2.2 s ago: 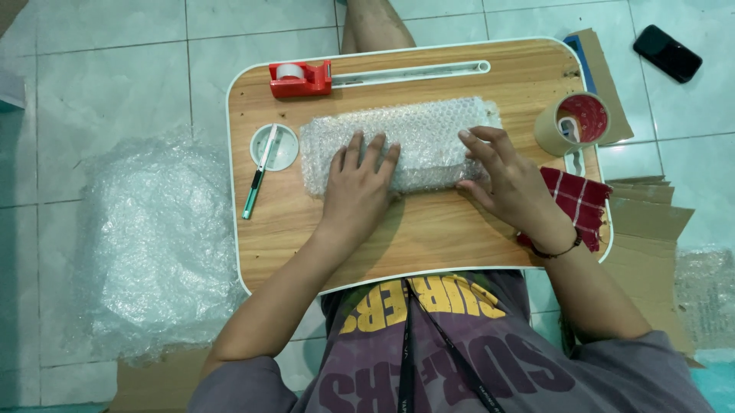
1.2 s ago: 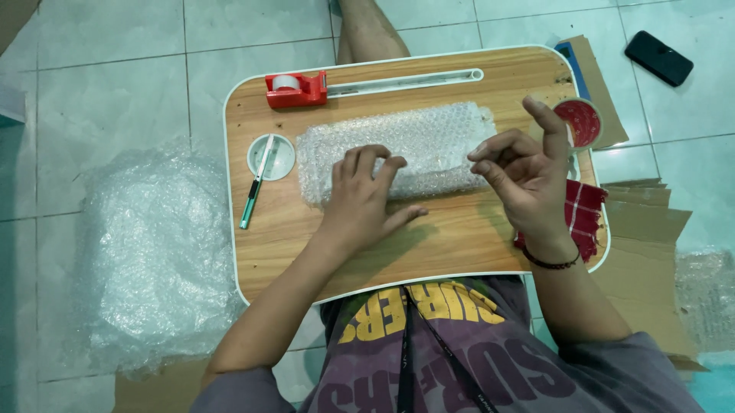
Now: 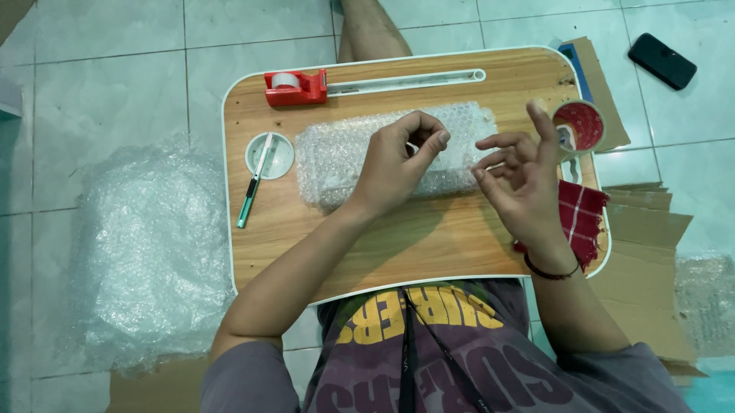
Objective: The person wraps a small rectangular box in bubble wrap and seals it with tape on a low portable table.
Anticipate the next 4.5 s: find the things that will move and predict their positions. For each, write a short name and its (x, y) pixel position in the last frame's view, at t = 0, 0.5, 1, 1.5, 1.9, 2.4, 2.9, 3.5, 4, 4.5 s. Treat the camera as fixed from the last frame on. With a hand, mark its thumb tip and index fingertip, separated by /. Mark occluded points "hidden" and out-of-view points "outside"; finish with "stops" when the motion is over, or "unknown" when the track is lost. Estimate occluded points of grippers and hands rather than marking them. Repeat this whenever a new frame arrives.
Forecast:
left hand: (445, 133)/(446, 140) (457, 149)/(456, 155) (449, 151)/(443, 152) (447, 156)/(441, 138) (434, 191)/(436, 146) (431, 180)/(444, 145) (430, 185)/(446, 165) (440, 189)/(462, 165) (443, 190)/(459, 172) (466, 201)/(466, 172)
right hand: (477, 169)/(532, 106) (470, 168)/(473, 155) (464, 163)/(461, 131) (462, 167)/(462, 126) (462, 171)/(458, 130) (461, 174)/(453, 137) (461, 181)/(450, 155) (469, 217)/(455, 195) (479, 210)/(492, 177) (471, 216)/(462, 188)

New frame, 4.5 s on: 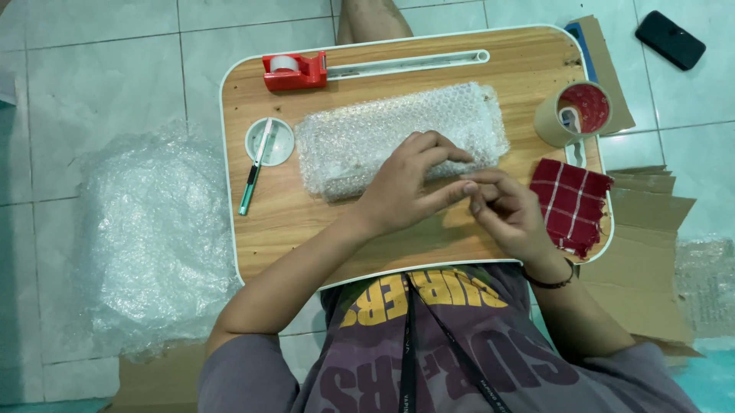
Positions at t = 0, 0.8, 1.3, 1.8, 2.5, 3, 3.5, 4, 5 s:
left hand: (470, 187)/(470, 158) (364, 147)/(365, 145) (378, 155)/(376, 153) (388, 166)/(390, 167) (379, 165)/(381, 166) (372, 165)/(376, 163) (375, 167)/(376, 154) (360, 177)/(365, 158) (360, 196)/(367, 175)
right hand: (473, 203)/(465, 174) (399, 195)/(388, 166) (387, 185)/(388, 173) (390, 186)/(391, 165) (389, 188)/(392, 186) (383, 188)/(386, 184) (380, 188)/(385, 184) (379, 190)/(383, 187) (377, 192)/(385, 190)

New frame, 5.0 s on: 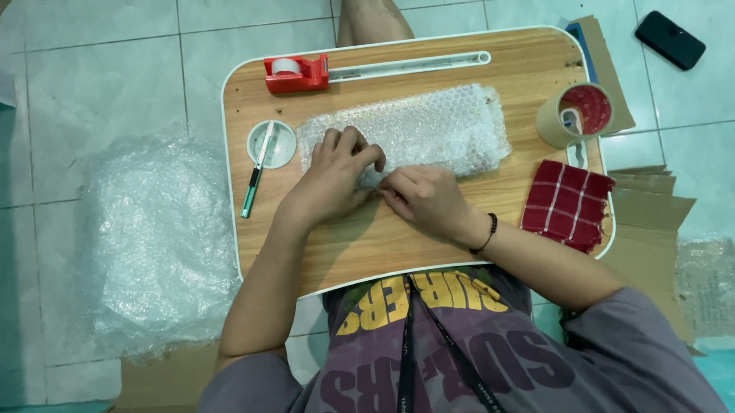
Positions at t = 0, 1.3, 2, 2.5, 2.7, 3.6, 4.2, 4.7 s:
bubble-wrapped box: (403, 139) (406, 140) (411, 142) (450, 123) (443, 109) (432, 122) (428, 115) (434, 114)
left hand: (364, 190)/(371, 169) (379, 194)/(371, 174) (384, 171)/(400, 131) unknown
right hand: (381, 186)/(389, 185) (428, 205)/(424, 191) (523, 167)/(533, 139) (507, 147)/(491, 136) (489, 154)/(476, 145) (521, 205)/(525, 172) (561, 145)/(571, 134) (601, 159)/(592, 147)

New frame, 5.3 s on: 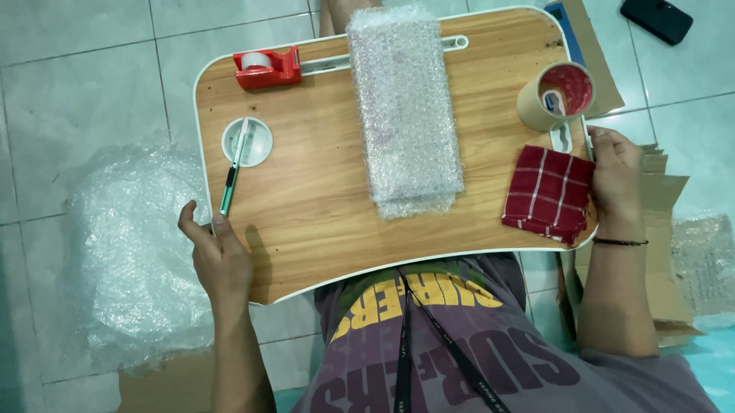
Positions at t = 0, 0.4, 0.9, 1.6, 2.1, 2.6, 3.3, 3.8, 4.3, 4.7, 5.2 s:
bubble-wrapped box: (405, 111) (405, 111) (405, 111) (405, 111) (405, 111) (405, 111) (398, 113) (380, 86) stops
roll of clear packing tape: (556, 95) (556, 95) (556, 95) (485, 183) (469, 194) (424, 222) (339, 237) (359, 212) (428, 209) (459, 199) (456, 213)
left hand: (213, 216)/(194, 201) (215, 212)/(198, 197) (220, 209)/(171, 190) (447, 198)/(437, 136) (445, 187)/(448, 177) (397, 208)/(402, 208) (304, 212)/(308, 216) (316, 190)/(323, 192) (399, 186)/(398, 186) (395, 186)/(396, 195) (390, 195)/(389, 202)
right hand: (599, 134)/(583, 131) (592, 137)/(580, 136) (582, 121)/(623, 89) (478, 221)/(477, 140) (449, 230)/(468, 154) (495, 204)/(499, 186) (431, 136)/(444, 92) (416, 146)/(418, 103) (437, 237)/(427, 200) (444, 219)/(445, 162) (453, 200)/(446, 174)

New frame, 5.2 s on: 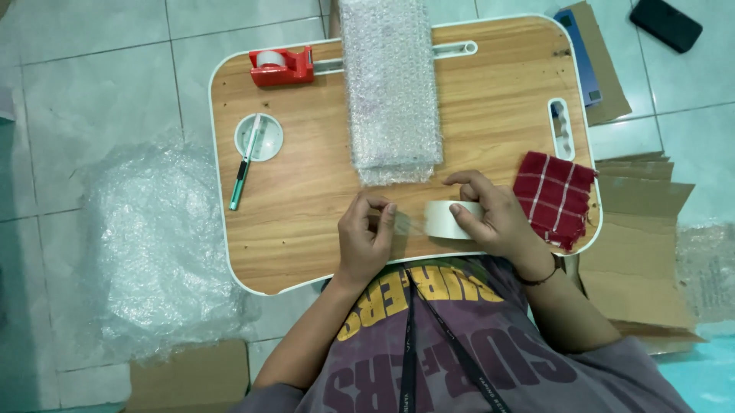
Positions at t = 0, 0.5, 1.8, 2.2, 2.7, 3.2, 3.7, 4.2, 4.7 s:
roll of clear packing tape: (456, 219) (456, 221) (456, 217) (455, 214) (454, 219) (451, 222) (476, 214) (459, 215) (459, 212)
left hand: (392, 201)/(390, 208) (393, 202)/(392, 206) (396, 198)/(396, 204) (391, 197)/(394, 203) (393, 203)/(394, 207) (390, 205)/(389, 210) (389, 208)/(391, 215) (375, 206)/(375, 210) (373, 206)/(374, 210)
right hand: (453, 207)/(446, 182) (457, 205)/(446, 188) (459, 202)/(446, 189) (456, 199)/(441, 189) (459, 203)/(442, 195) (455, 218)/(448, 203) (463, 218)/(459, 179) (460, 216)/(443, 189) (459, 205)/(440, 184)

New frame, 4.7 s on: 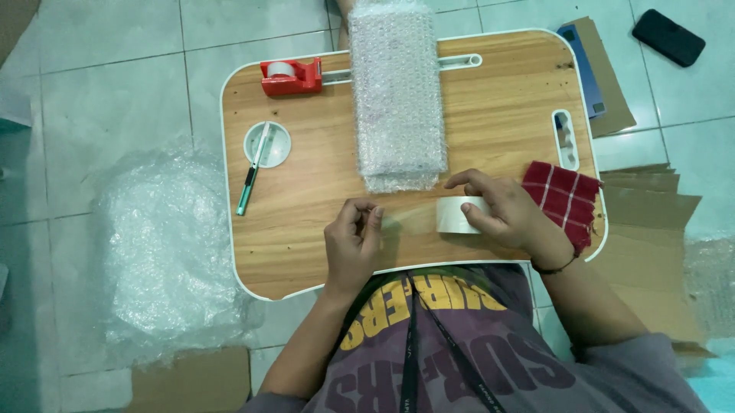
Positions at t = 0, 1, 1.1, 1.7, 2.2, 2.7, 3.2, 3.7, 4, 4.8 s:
roll of clear packing tape: (465, 215) (478, 213) (488, 203) (486, 191) (483, 186) (494, 184) (495, 187) (494, 185) (493, 186) (489, 190)
left hand: (378, 208)/(380, 212) (382, 202)/(383, 207) (379, 198)/(379, 200) (369, 186)/(369, 190) (359, 185)/(360, 186) (358, 185)/(360, 188) (357, 185)/(355, 175) (358, 182)/(357, 189) stops
right hand: (465, 207)/(446, 186) (466, 217)/(461, 175) (465, 212)/(465, 166) (475, 178)/(462, 165) (463, 166)/(458, 167) (467, 173)/(469, 174) (459, 166)/(469, 169) (455, 165)/(471, 169) (455, 166)/(472, 171) (453, 170)/(474, 176)

